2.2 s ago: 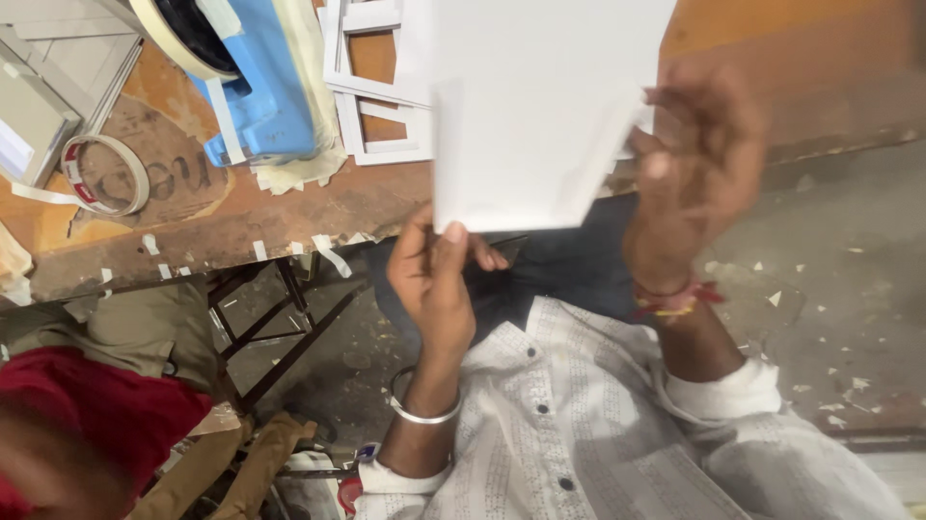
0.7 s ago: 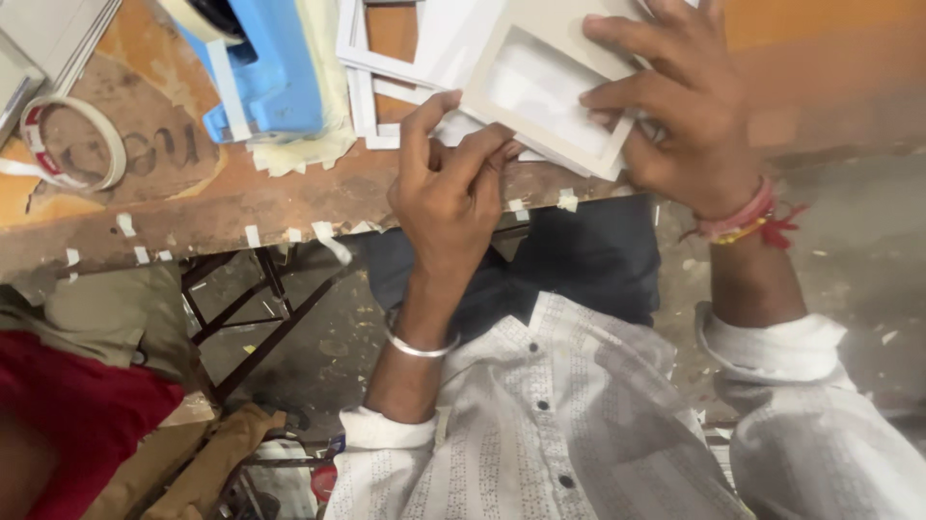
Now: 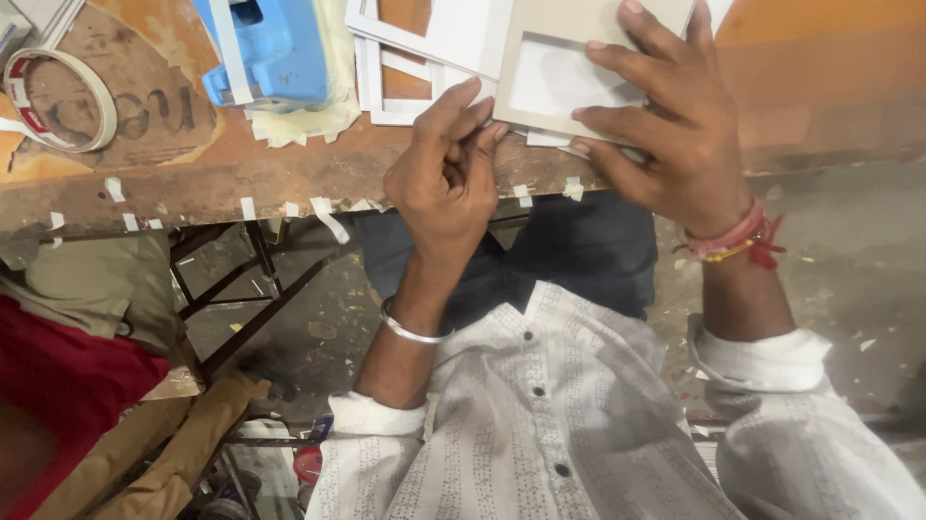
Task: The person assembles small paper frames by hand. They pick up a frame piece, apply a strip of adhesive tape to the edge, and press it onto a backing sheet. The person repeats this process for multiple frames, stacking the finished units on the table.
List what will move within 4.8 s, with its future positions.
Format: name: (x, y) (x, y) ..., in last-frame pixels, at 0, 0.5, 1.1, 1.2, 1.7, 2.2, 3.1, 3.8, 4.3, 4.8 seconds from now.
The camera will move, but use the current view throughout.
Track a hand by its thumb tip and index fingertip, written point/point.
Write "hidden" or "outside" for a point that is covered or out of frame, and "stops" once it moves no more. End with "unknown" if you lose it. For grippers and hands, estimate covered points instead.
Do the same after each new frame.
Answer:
beige window frame with white backing: (593, 55) (590, 55) (596, 38) (595, 41) (592, 44) (603, 36) (575, 52) (586, 58) (592, 62) (572, 178)
small piece of adhesive tape: hidden hidden hidden hidden (248, 117) (320, 111) (441, 101) (466, 69) (445, 71) (433, 189)
left hand: (500, 121)/(467, 81) (490, 121)/(485, 97) (442, 148)/(432, 134) (330, 163)/(304, 147) (265, 141)/(256, 147) (226, 54)/(101, 17) (510, 148)/(447, 107) (529, 122)/(456, 65) (532, 136)/(448, 74) (548, 243)/(430, 176)
right hand: (577, 141)/(583, 121) (581, 142)/(579, 118) (584, 137)/(583, 122) (585, 137)/(583, 123) (589, 140)/(585, 126) (584, 132)/(586, 118) (574, 145)/(580, 140) (582, 157)/(594, 148) (598, 151)/(598, 147) (592, 244)/(595, 210)

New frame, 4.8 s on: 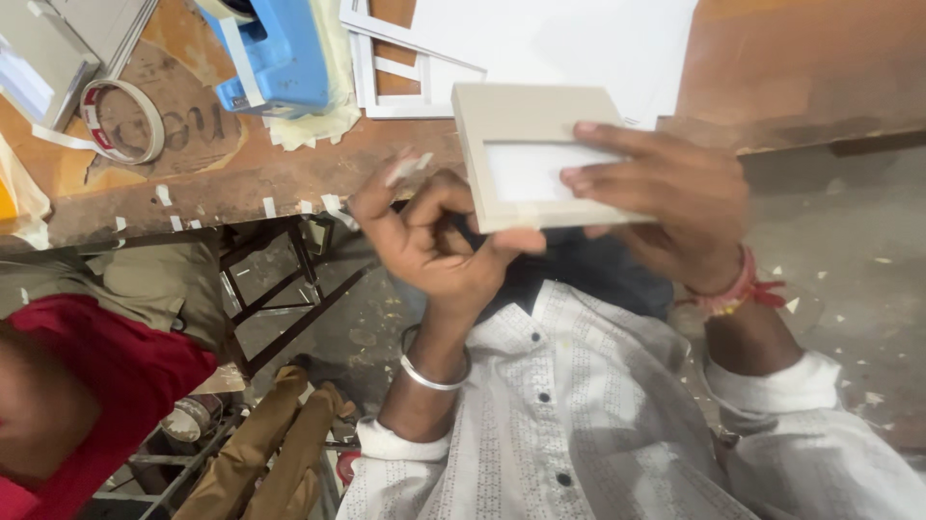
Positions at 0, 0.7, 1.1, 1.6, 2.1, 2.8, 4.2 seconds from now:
beige window frame with white backing: (550, 156) (634, 27) (612, 34) (570, 50) (574, 56) (580, 61) (569, 87)
small piece of adhesive tape: (411, 166) (394, 124) (420, 96) (423, 71) (427, 65) (427, 69) hidden
left hand: (524, 218)/(408, 154) (464, 154)/(394, 122) (503, 150)/(414, 94) (500, 131)/(416, 76) (492, 125)/(418, 70) (496, 127)/(419, 79) (559, 170)/(557, 196)
right hand: (575, 222)/(577, 188) (524, 198)/(551, 132) (567, 147)/(592, 61) (573, 151)/(586, 28) (572, 139)/(588, 117) (579, 147)/(570, 117) (566, 172)/(543, 142)

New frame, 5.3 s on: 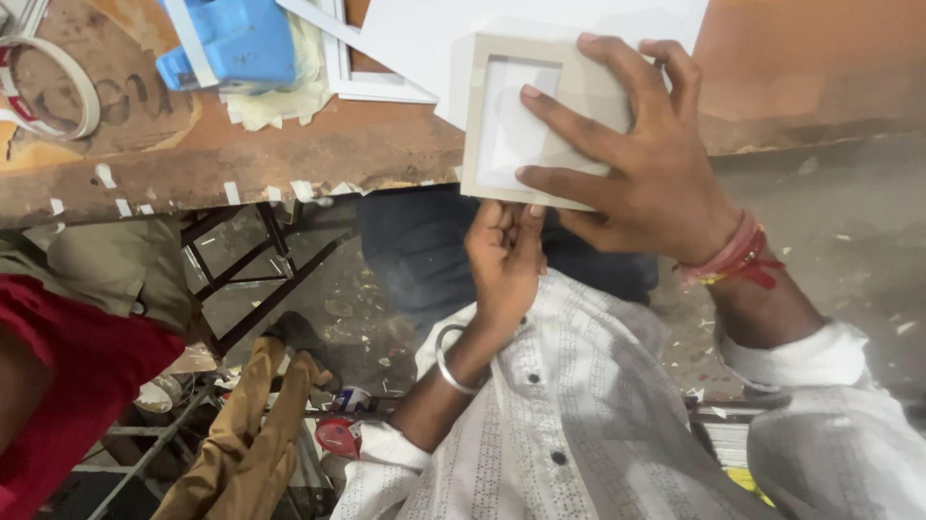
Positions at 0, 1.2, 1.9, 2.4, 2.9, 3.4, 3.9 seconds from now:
beige window frame with white backing: (550, 121) (554, 150) (558, 97) (524, 102) (549, 47) (566, 40) (580, 20)
small piece of adhesive tape: hidden hidden hidden hidden (484, 29) (496, 33) outside
left hand: (537, 204)/(536, 194) (491, 211)/(481, 204) (377, 134)/(377, 150) (399, 105)/(390, 124) (482, 164)/(421, 125) (564, 193)/(495, 141) (593, 195)/(533, 125)
right hand: (557, 209)/(535, 185) (549, 270)/(548, 217) (630, 160)/(599, 92) (520, 211)/(542, 93) (541, 118)/(575, 59) (633, 112)/(592, 48) (631, 107)/(618, 63)

